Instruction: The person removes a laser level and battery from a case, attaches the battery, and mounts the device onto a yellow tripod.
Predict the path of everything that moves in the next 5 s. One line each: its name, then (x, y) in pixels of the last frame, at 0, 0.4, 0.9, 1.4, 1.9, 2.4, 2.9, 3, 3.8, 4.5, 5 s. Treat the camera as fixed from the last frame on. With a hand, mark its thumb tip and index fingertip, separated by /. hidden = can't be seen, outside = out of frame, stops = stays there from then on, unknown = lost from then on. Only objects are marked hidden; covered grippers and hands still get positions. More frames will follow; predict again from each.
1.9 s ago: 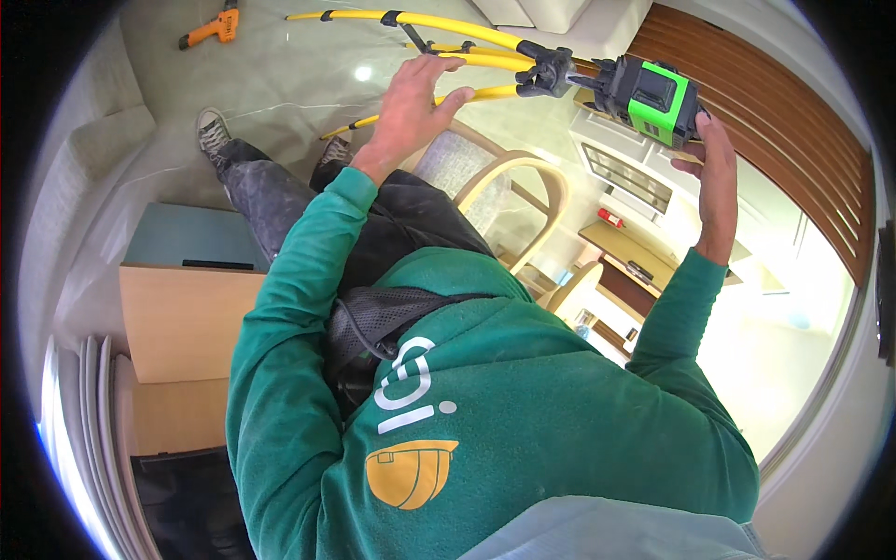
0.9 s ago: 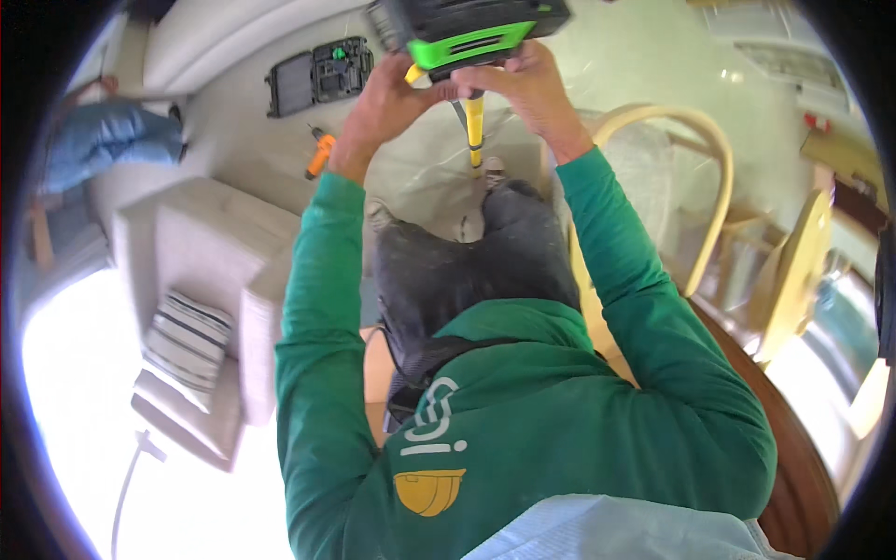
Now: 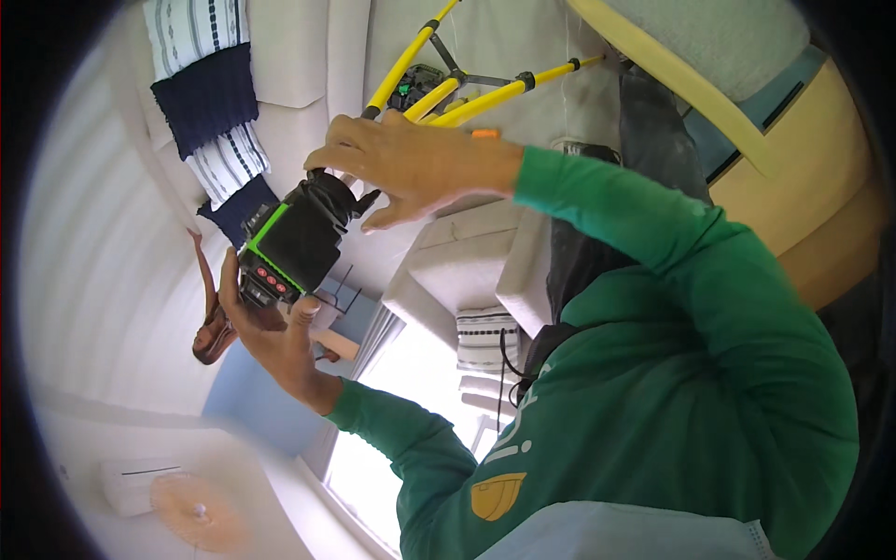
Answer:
green and black laser level: (290, 248) (280, 254) (287, 275) (271, 282) (272, 272) (272, 274) (269, 279) (273, 274) (281, 268) (300, 249) (318, 245)
left hand: (318, 298)/(228, 255) (324, 284)/(221, 260) (324, 318)/(208, 286) (285, 317)/(205, 286) (285, 310)/(207, 274) (287, 325)/(218, 288) (265, 305)/(206, 298) (282, 293)/(217, 294) (307, 287)/(221, 291) (330, 256)/(250, 249) (348, 252)/(274, 242)
right hand: (371, 220)/(319, 168) (350, 237)/(300, 182) (352, 233)/(307, 195) (316, 249)/(282, 205) (324, 236)/(320, 212) (352, 240)/(343, 235) (369, 242)/(356, 235) (372, 241)/(358, 236) (380, 243)/(367, 232) (372, 227)/(338, 186) (384, 221)/(366, 181)

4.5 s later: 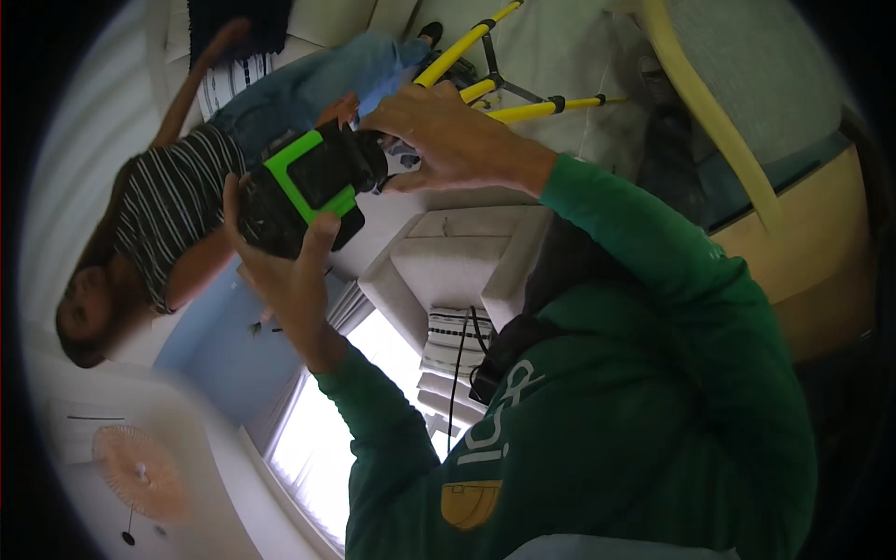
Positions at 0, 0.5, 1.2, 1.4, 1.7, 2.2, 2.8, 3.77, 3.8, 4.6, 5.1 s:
green and black laser level: (300, 193) (324, 191) (323, 177) (323, 175) (315, 172) (335, 192) (335, 192) (375, 85) (374, 79) (382, 38) (353, 103)
left hand: (339, 209)/(236, 181) (364, 210)/(268, 178) (349, 205)/(265, 166) (350, 204)/(268, 168) (342, 215)/(260, 181) (435, 230)/(376, 210) (421, 157)/(399, 151) (441, 117)/(395, 94) (440, 115)/(392, 91) (486, 85)/(410, 64) (472, 90)/(424, 71)
right hand: (391, 190)/(365, 130) (404, 187)/(399, 133) (432, 150)/(401, 105) (435, 150)/(406, 103) (437, 144)/(399, 99) (420, 186)/(409, 135) (463, 141)/(406, 100) (476, 109)/(447, 82) (478, 107)/(450, 81) (432, 88)/(369, 29) (395, 121)/(314, 82)

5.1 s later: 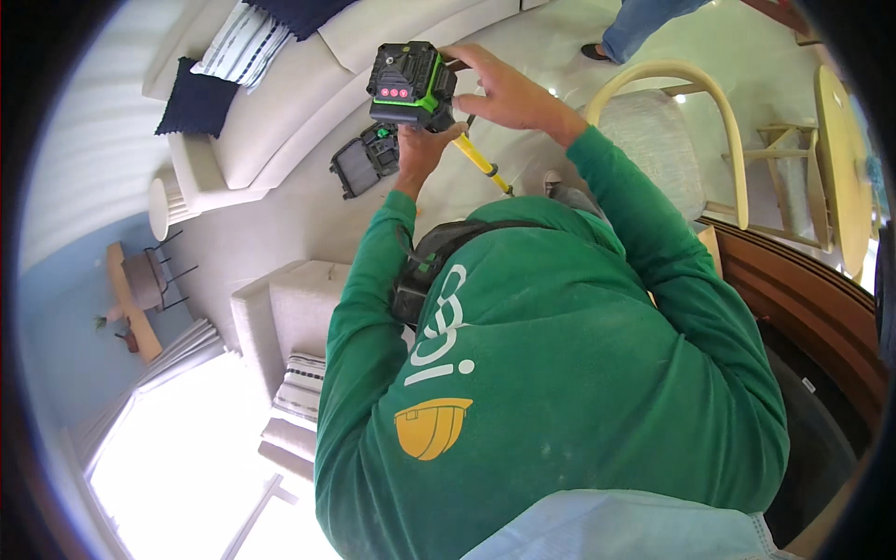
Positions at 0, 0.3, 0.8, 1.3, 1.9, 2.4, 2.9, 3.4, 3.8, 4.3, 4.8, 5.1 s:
green and black laser level: (410, 85) (404, 92) (385, 107) (373, 115) (362, 121) (373, 115) (381, 110) (388, 104) (386, 105) (398, 108) (404, 105) (413, 99)
left hand: (465, 127)/(440, 103) (458, 136)/(438, 116) (338, 101)/(305, 91) (398, 141)/(348, 87) (363, 149)/(373, 71) (364, 146)/(379, 70) (389, 148)/(381, 72) (388, 144)/(381, 71) (385, 143)/(379, 72) (383, 147)/(377, 64) (389, 217)/(351, 182) (420, 233)/(391, 206)
right hand: (460, 100)/(440, 50) (465, 142)/(454, 83) (452, 201)/(429, 130) (451, 225)/(431, 162) (411, 123)/(402, 92) (419, 143)/(420, 96) (418, 142)/(429, 105) (422, 137)/(432, 102) (423, 135)/(432, 103) (441, 131)/(428, 70) (434, 131)/(377, 72) (434, 120)/(394, 53)

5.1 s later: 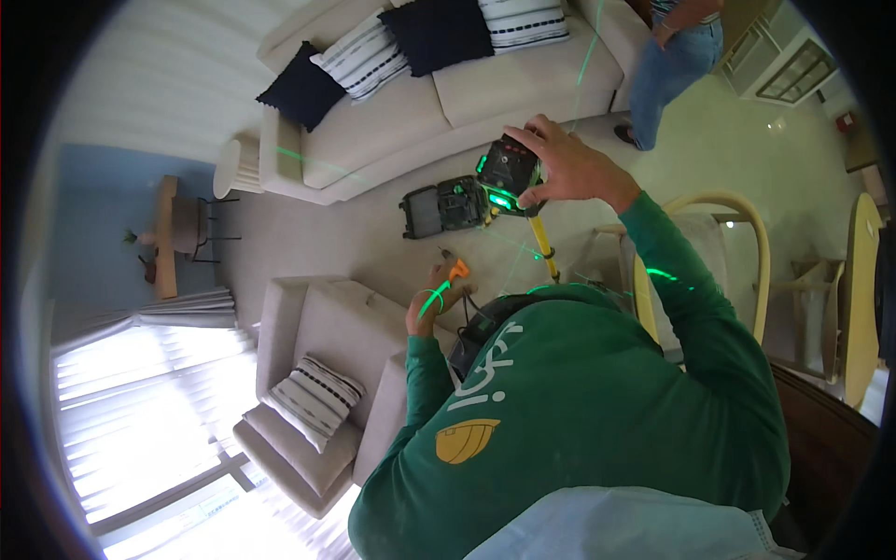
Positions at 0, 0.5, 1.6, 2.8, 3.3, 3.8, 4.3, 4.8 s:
green and black laser level: (511, 174) (512, 161) (507, 161) (495, 187) (486, 198) stops
left hand: (474, 290)/(455, 258) (477, 276)/(457, 245) (542, 212)/(525, 203) (527, 223)/(513, 214) (518, 234)/(503, 223) (490, 253)/(473, 246) (441, 248)/(422, 237) (486, 204)/(444, 174)
right hand: (527, 200)/(513, 131) (525, 183)/(534, 125) (538, 180)/(518, 130) (530, 195)/(494, 151) (520, 205)/(481, 160) (571, 234)/(562, 176) (613, 275)/(619, 239) (630, 271)/(628, 265)

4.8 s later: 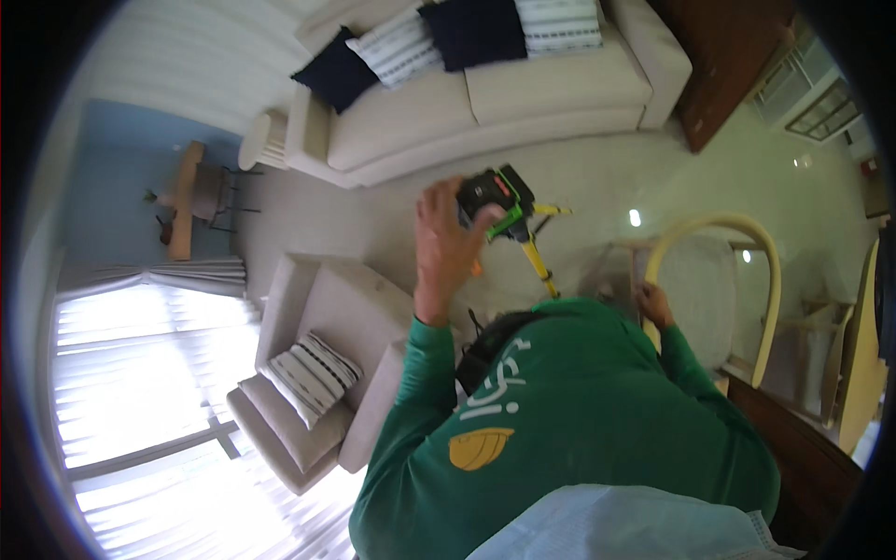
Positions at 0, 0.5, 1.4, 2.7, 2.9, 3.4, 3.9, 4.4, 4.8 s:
green and black laser level: (494, 202) (489, 202) (491, 203) (494, 199) (495, 199) (481, 177) stops
left hand: (495, 210)/(458, 176) (497, 224)/(482, 175) (498, 225)/(477, 179) (505, 221)/(482, 175) (503, 222)/(481, 177) (433, 250)/(393, 216) (416, 373)/(393, 369) (422, 372)/(402, 367) (424, 373)/(408, 366)
right hand: (635, 289)/(634, 283) (631, 289)/(631, 281) (631, 289)/(630, 281) (633, 286)/(632, 279) (632, 285)/(632, 278) (635, 288)/(635, 279) (605, 321)/(610, 316) (540, 302)/(549, 292) (482, 302)/(487, 290)

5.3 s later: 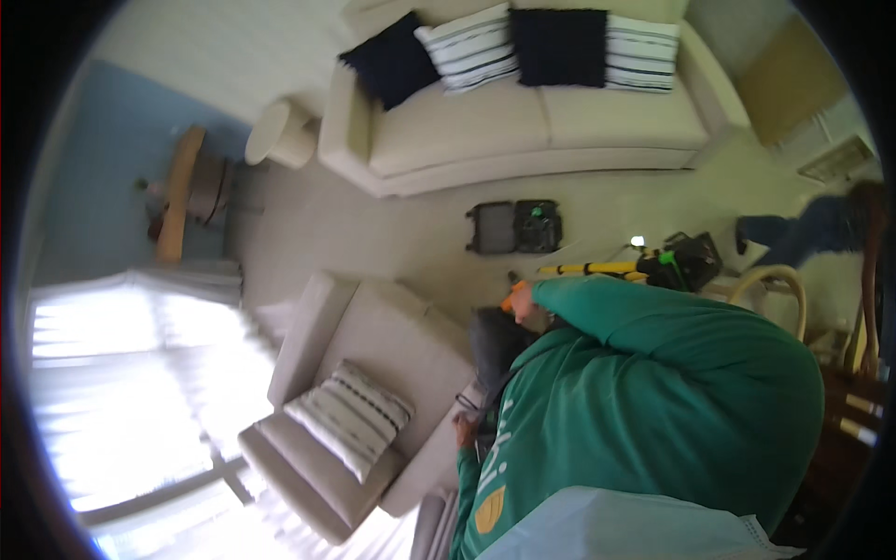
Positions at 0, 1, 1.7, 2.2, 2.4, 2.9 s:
left hand: (484, 412)/(466, 406) (347, 354)/(344, 345) (286, 199)/(293, 192) (370, 165)/(385, 154) (395, 164)/(411, 152) (470, 162)/(488, 146)
right hand: (517, 327)/(522, 318) (462, 226)/(465, 225) (404, 239)/(406, 241) (401, 269)/(402, 275) (382, 268)/(388, 267) (438, 255)/(441, 267)

